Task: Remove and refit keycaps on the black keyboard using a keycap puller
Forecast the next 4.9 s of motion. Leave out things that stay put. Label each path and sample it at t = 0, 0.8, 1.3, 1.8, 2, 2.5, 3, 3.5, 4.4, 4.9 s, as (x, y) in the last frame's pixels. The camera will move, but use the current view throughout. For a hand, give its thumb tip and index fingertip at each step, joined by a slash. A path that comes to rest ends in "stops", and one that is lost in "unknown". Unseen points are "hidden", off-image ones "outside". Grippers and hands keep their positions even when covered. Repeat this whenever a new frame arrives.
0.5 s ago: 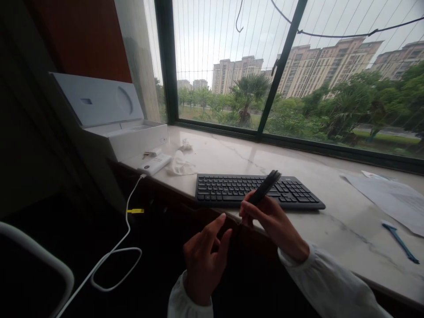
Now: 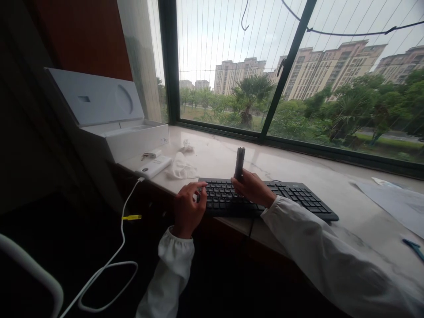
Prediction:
black keycap puller: (238, 170) (233, 172) (231, 173) (234, 173) (231, 173) (233, 174) (235, 172) (230, 173) (234, 172) (233, 172)
left hand: (204, 188)/(208, 185) (209, 190)/(214, 190) stops

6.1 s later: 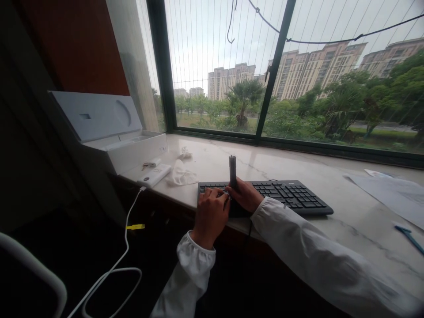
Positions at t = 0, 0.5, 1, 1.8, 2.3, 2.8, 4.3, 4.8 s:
left hand: (230, 200)/(231, 198) (228, 197)/(230, 196) (225, 195)/(229, 194) (241, 176)/(238, 174) (223, 195)/(227, 195) (225, 198)/(228, 198) stops
right hand: (227, 188)/(230, 189) (227, 183)/(229, 189) (228, 182)/(230, 190) (227, 187)/(220, 184) (229, 185)/(230, 191) (228, 185)/(230, 190) (227, 181)/(230, 188) (226, 181)/(229, 186)

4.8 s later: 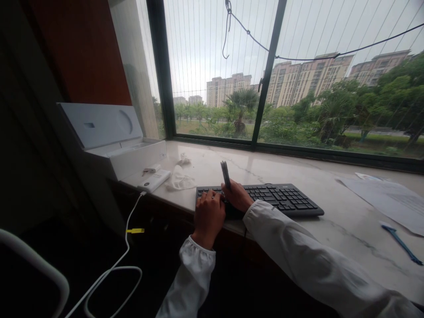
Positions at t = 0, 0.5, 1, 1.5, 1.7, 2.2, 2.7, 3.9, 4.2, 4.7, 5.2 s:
black keycap puller: (227, 179) (227, 180) (224, 180) (223, 180) (224, 180) (227, 179) (228, 180) (257, 170) (257, 169) (254, 170) (254, 171)
left hand: (221, 201)/(223, 199) (220, 201)/(223, 199) (220, 202)/(224, 199) (220, 202)/(224, 199) (220, 202)/(223, 199) (220, 201)/(223, 199) (220, 201)/(222, 198) (230, 201)/(229, 195) stops
right hand: (223, 184)/(225, 189) (221, 185)/(225, 192) (222, 186)/(221, 187) (221, 185)/(221, 187) (219, 183)/(222, 190) (222, 184)/(225, 191) (222, 183)/(227, 191) (249, 168)/(244, 176) (250, 168)/(244, 175) (247, 170)/(242, 177) (246, 170)/(242, 178)

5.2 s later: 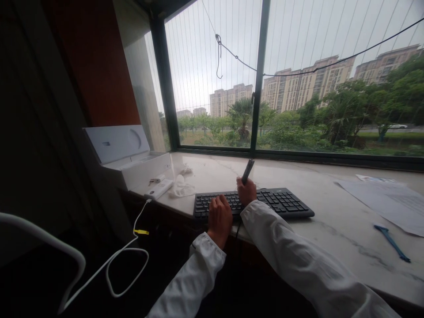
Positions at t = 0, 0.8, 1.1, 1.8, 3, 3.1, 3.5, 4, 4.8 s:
black keycap puller: (246, 177) (243, 176) (243, 177) (242, 177) (241, 177) (241, 177) (240, 177) (230, 181) (221, 185)
left hand: (222, 203)/(223, 200) (221, 203)/(227, 198) (221, 202)/(226, 198) (222, 202)/(225, 199) (218, 204)/(222, 197) (217, 204)/(221, 196) (219, 203)/(224, 197) (203, 206)/(208, 198) (207, 209)/(210, 203)
right hand: (239, 176)/(236, 184) (237, 178)/(236, 186) (237, 178)/(235, 186) (236, 178)/(235, 187) (236, 178)/(235, 186) (235, 179)/(234, 186) (234, 179)/(233, 186) (225, 184)/(226, 192) (217, 190)/(220, 196)

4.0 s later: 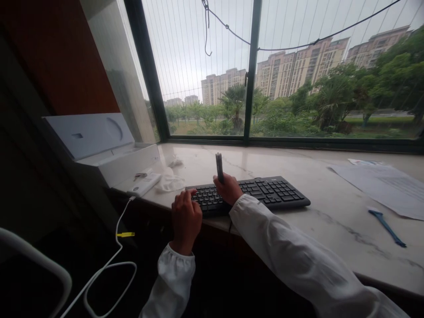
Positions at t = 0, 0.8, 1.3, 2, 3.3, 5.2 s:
black keycap puller: (221, 173) (211, 178) (213, 178) (210, 176) (212, 174) (217, 173)
left hand: (191, 202)/(197, 193) (196, 205)/(199, 198) (196, 205)/(199, 198) (196, 205)/(200, 198) (196, 207)/(201, 200) (198, 208)/(202, 201)
right hand: (215, 176)/(217, 184) (207, 183)/(211, 189) (205, 184)/(214, 192) (202, 181)/(208, 189) (202, 172)/(210, 179) (207, 171)/(213, 176)

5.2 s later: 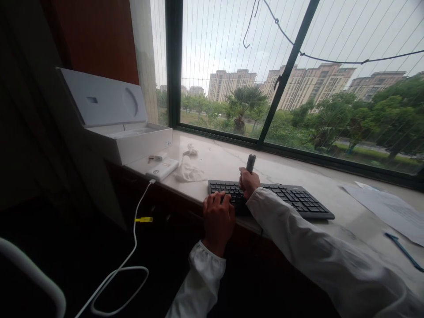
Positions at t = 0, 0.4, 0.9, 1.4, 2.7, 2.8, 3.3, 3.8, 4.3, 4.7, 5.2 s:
black keycap puller: (248, 171) (247, 171) (247, 171) (244, 172) (241, 171) (243, 171) (246, 171) (248, 169) (235, 170) stops
right hand: (237, 167)/(243, 174) (238, 168)/(238, 173) (238, 167)/(239, 174) (232, 170)/(242, 178) (230, 170)/(240, 178) (230, 170)/(241, 178) (233, 169)/(244, 177) (235, 167)/(245, 175) (225, 172)/(234, 180) stops

